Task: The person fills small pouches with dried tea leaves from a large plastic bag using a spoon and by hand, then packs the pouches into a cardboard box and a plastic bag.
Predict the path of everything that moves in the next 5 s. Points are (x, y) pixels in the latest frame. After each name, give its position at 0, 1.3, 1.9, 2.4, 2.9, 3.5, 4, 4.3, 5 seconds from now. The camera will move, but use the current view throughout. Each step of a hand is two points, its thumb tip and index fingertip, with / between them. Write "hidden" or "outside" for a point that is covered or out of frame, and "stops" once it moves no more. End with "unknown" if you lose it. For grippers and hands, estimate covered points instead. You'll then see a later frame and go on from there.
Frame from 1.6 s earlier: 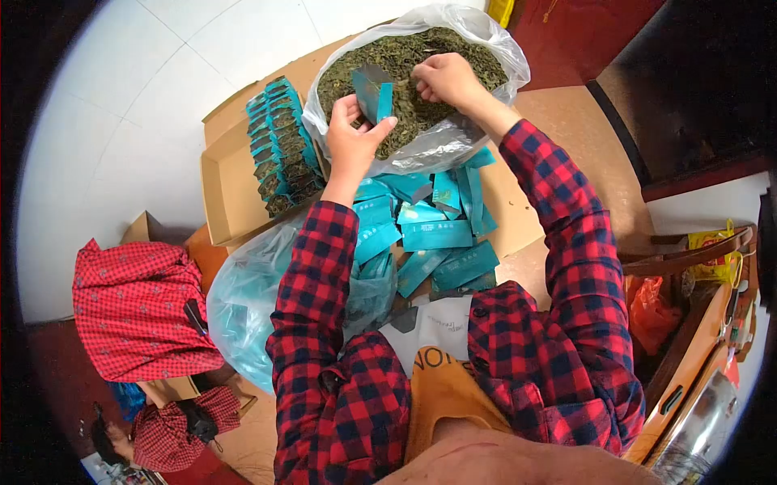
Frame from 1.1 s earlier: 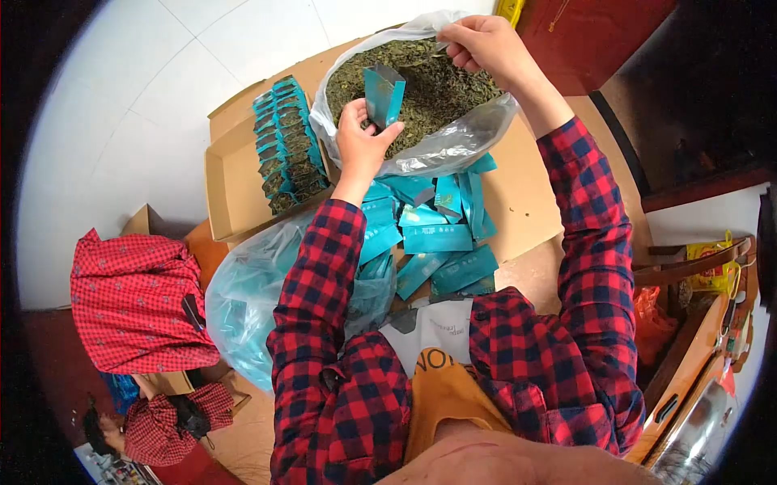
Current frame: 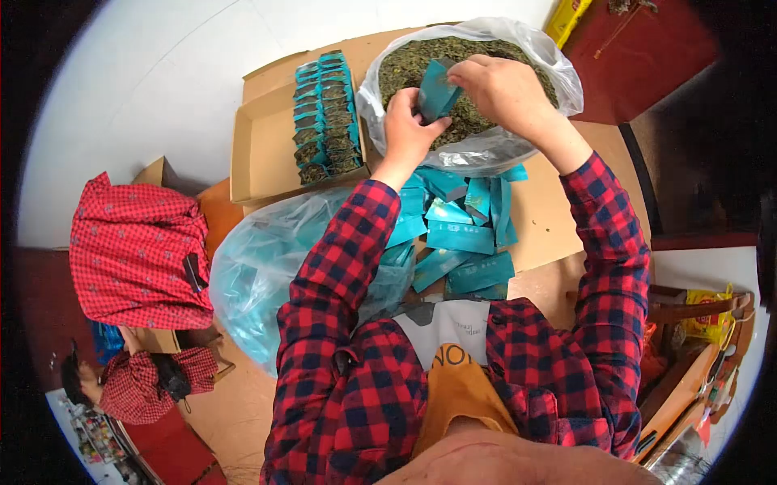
translucent plastic spoon: (447, 69) hidden (501, 58) (460, 54) (451, 65) (510, 111) (466, 172) (456, 186) (456, 196)
teal foil pouch: (437, 91) (428, 89) (434, 89) (440, 90) (437, 90) (424, 78) (326, 144) (297, 165) (236, 183)
left hand: (446, 120)/(420, 94) (446, 121)/(419, 95) (447, 120)/(421, 96) (448, 119)/(423, 97) (447, 120)/(421, 96) (445, 116)/(404, 81) (359, 173)/(317, 140) (337, 187)/(298, 160) (280, 178)/(256, 170)
right hand: (466, 84)/(459, 77) (462, 83)/(463, 92) (513, 47)/(506, 55) (479, 59)/(478, 53) (475, 72)/(472, 65) (551, 123)/(541, 114) (502, 172)/(491, 166) (492, 183)/(482, 179) (492, 191)/(484, 188)

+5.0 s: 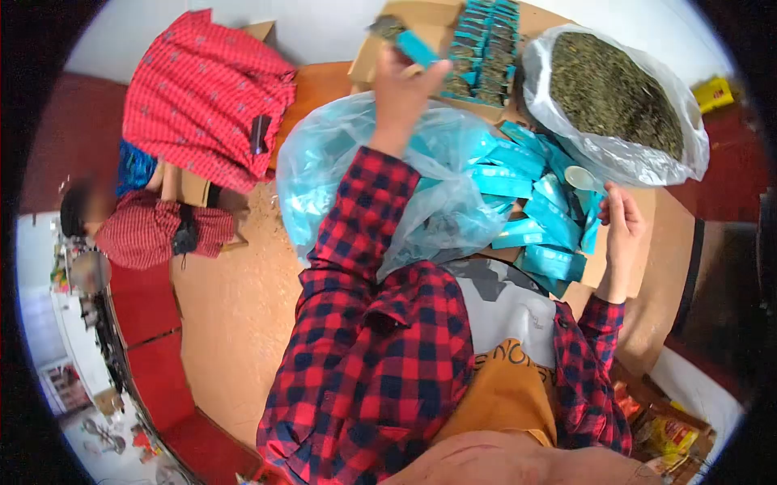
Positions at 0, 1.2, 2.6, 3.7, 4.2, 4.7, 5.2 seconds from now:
translucent plastic spoon: (583, 179) hidden (585, 196) (584, 199) (589, 204) (596, 195) (593, 195)
teal foil pouch: (407, 42) (439, 80) (462, 85) stops
left hand: (449, 65)/(423, 47) (479, 98)/(452, 81) (458, 85)/(429, 68) outside (443, 4)/(447, 25) outside/(439, 7) (480, 118)/(494, 90)

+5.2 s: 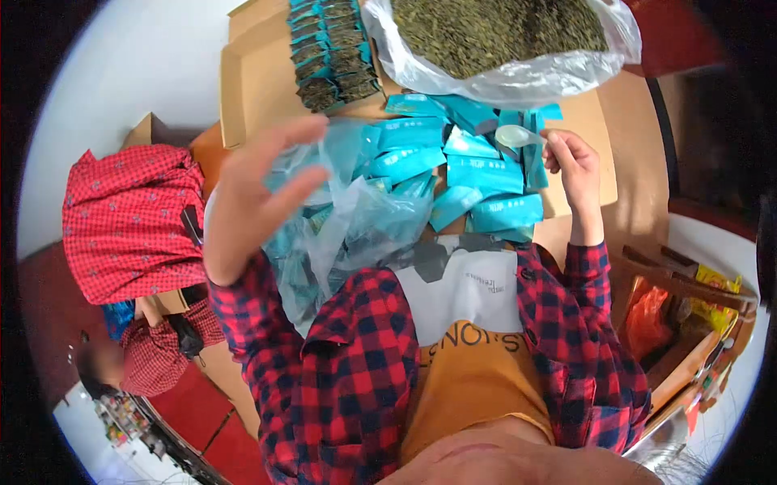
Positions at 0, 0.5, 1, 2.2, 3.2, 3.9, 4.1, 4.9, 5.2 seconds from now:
translucent plastic spoon: (516, 136) (518, 156) (528, 172) (511, 191) (488, 206) (561, 104) (563, 31) hidden hidden
teal foil pouch: (410, 131) (410, 131) (426, 121) (438, 184) (461, 198) (437, 168) (431, 162) (432, 175) (423, 174)
left hand: (317, 169)/(318, 121) (392, 220)/(385, 174) (398, 149)/(417, 117) (440, 221)/(451, 155) (463, 230)/(473, 170) (454, 200)/(437, 147) (449, 194)/(430, 144) (449, 205)/(424, 151) (442, 201)/(414, 150)
right hand: (552, 137)/(541, 135) (553, 157)/(540, 154) (559, 173)/(548, 170) (556, 211)/(553, 200) (505, 212)/(497, 201) (605, 136)/(602, 119) (598, 42)/(591, 28) (502, 8)/(512, 18) outside/(484, 5)

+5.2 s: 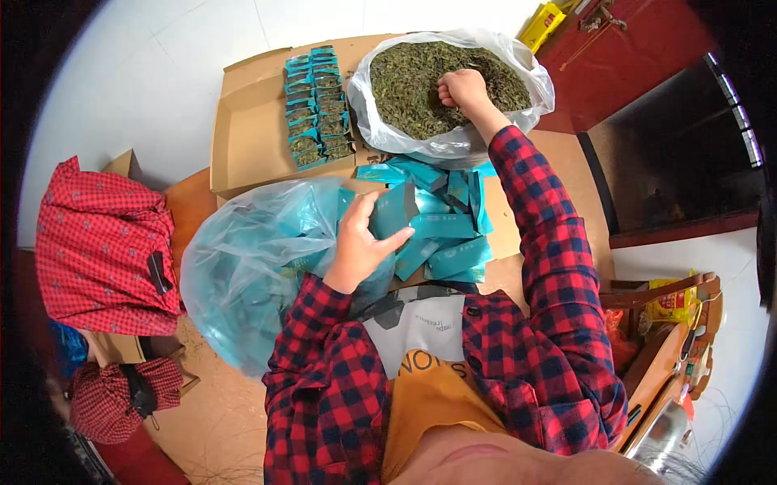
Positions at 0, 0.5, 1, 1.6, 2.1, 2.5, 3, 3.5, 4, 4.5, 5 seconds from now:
translucent plastic spoon: hidden (468, 69) (496, 54) (487, 55) (471, 75) (461, 87) (492, 62) (470, 59) (449, 84) (470, 84) (489, 65)
teal foil pouch: (395, 211) (391, 108) (443, 85) (441, 83) (413, 79) (420, 82) (433, 88) (434, 88) (431, 79) (436, 82) (442, 84)
left hand: (410, 232)/(388, 192) (417, 139)/(389, 104) (453, 108)/(429, 79) (455, 106)/(430, 80) (437, 99)/(410, 87) (442, 102)/(416, 88) (448, 109)/(421, 85) (447, 109)/(420, 86) (453, 103)/(428, 87) (454, 105)/(428, 84) (454, 110)/(427, 83)
right hand: (440, 78)/(438, 84) (479, 67)/(478, 72) (515, 52)/(510, 59) (502, 54)/(500, 51) (457, 83)/(459, 86) (477, 75)/(472, 79) (509, 52)/(501, 59) (490, 66)/(487, 60) (460, 87)/(463, 93) (488, 74)/(482, 79) (511, 56)/(504, 62)

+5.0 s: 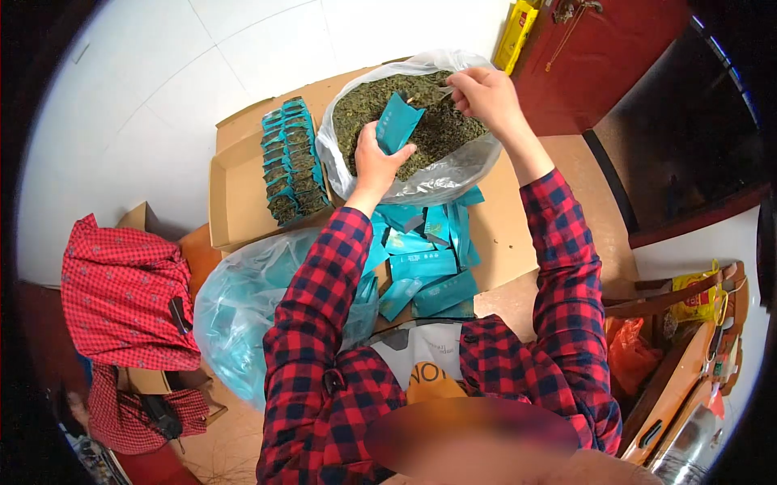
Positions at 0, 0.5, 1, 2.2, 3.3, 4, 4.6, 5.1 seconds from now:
translucent plastic spoon: (432, 95) (413, 92) hidden (406, 99) (431, 131) (429, 110) (438, 101) (450, 186)
teal foil pouch: (397, 122) (395, 124) (381, 129) (392, 127) (353, 133) (371, 142) (381, 136) (358, 143)
left hand: (413, 147)/(383, 125) (412, 148)/(381, 126) (408, 149)/(381, 126) (413, 149)/(382, 126) (383, 159)/(350, 129) (381, 168)/(354, 138) (398, 162)/(370, 137) (384, 160)/(380, 149)
right hand: (453, 79)/(449, 86) (429, 99)/(431, 93) (426, 121)/(431, 124) (428, 108)/(421, 100) (447, 120)/(448, 117) (453, 95)/(446, 102) (472, 119)/(467, 107) (489, 185)/(479, 181)

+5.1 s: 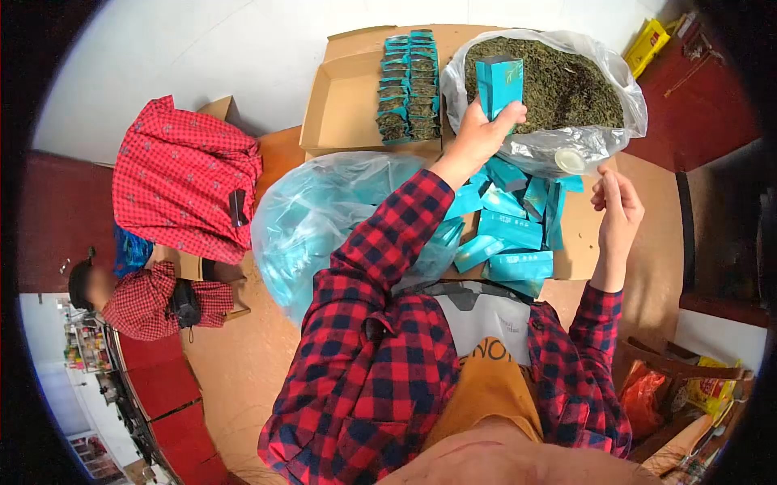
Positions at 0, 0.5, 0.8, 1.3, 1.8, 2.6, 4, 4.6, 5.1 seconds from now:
translucent plastic spoon: (572, 161) (560, 188) (555, 192) (553, 196) (551, 199) hidden (593, 217) (589, 213) (587, 211)
teal foil pouch: (499, 86) (322, 86) (353, 137) (373, 143) (381, 141) (395, 123) stops
left hand: (521, 112)/(517, 101) (355, 93)/(346, 86) (365, 149)/(357, 131) (386, 152)/(375, 135) (393, 151)/(379, 126) (420, 163)/(392, 119) unknown
right hand: (608, 176)/(599, 168) (593, 198)/(584, 192) (587, 200)/(579, 195) unknown

